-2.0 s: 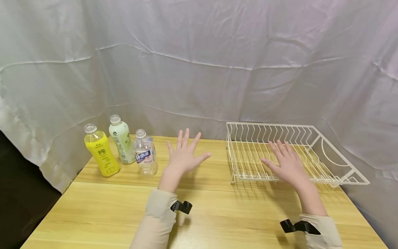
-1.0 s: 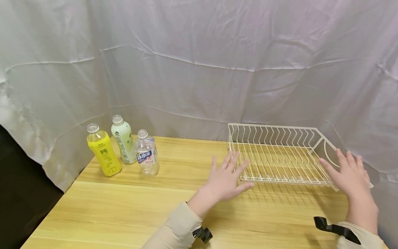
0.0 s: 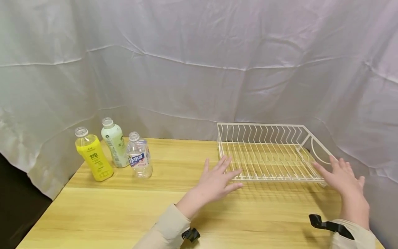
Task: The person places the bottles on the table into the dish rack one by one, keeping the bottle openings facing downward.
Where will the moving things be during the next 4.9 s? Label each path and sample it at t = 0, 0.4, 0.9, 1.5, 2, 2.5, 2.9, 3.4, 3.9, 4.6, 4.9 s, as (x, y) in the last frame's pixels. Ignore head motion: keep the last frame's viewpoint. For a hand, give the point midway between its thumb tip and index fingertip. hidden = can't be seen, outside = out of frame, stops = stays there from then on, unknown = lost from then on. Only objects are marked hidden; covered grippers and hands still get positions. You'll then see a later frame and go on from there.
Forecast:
white wire dish rack: (272, 154) (259, 154) (245, 153) (233, 153) (229, 155) stops
left hand: (243, 176) (224, 176) (204, 173) (188, 173) (183, 173) (160, 155) (132, 143) (133, 142) (138, 146) stops
right hand: (326, 159) (304, 157) (286, 157) (276, 158) unknown

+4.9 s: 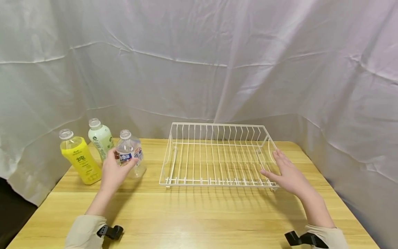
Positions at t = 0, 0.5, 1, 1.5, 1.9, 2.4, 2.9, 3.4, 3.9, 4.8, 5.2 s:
clear bottle with blue label: (131, 155) (128, 145) (128, 139) (154, 127) (185, 135) (205, 148) (211, 156) (218, 163) (221, 157) (220, 147) (216, 146)
left hand: (129, 152) (127, 145) (129, 139) (155, 128) (185, 135) (206, 148) (212, 156) (221, 163) (216, 156) (198, 141) (195, 140)

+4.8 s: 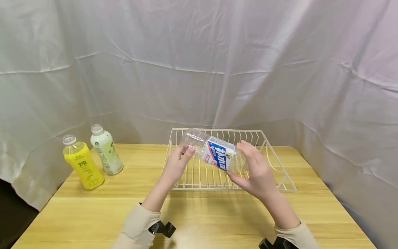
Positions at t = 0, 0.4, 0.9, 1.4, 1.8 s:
clear bottle with blue label: (215, 151) (211, 150) (191, 152) (198, 142) (212, 131)
left hand: (196, 145) (193, 144) (182, 139) (199, 133) (215, 119)
right hand: (235, 159) (230, 160) (258, 145) (274, 150) (269, 156)

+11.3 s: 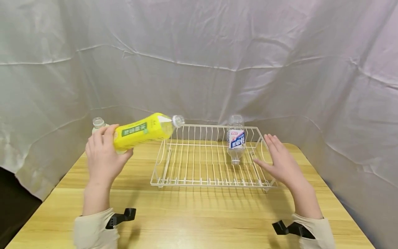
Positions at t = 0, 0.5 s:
yellow bottle: (142, 131) (179, 144)
left hand: (125, 138) (159, 144)
right hand: (260, 147) (244, 150)

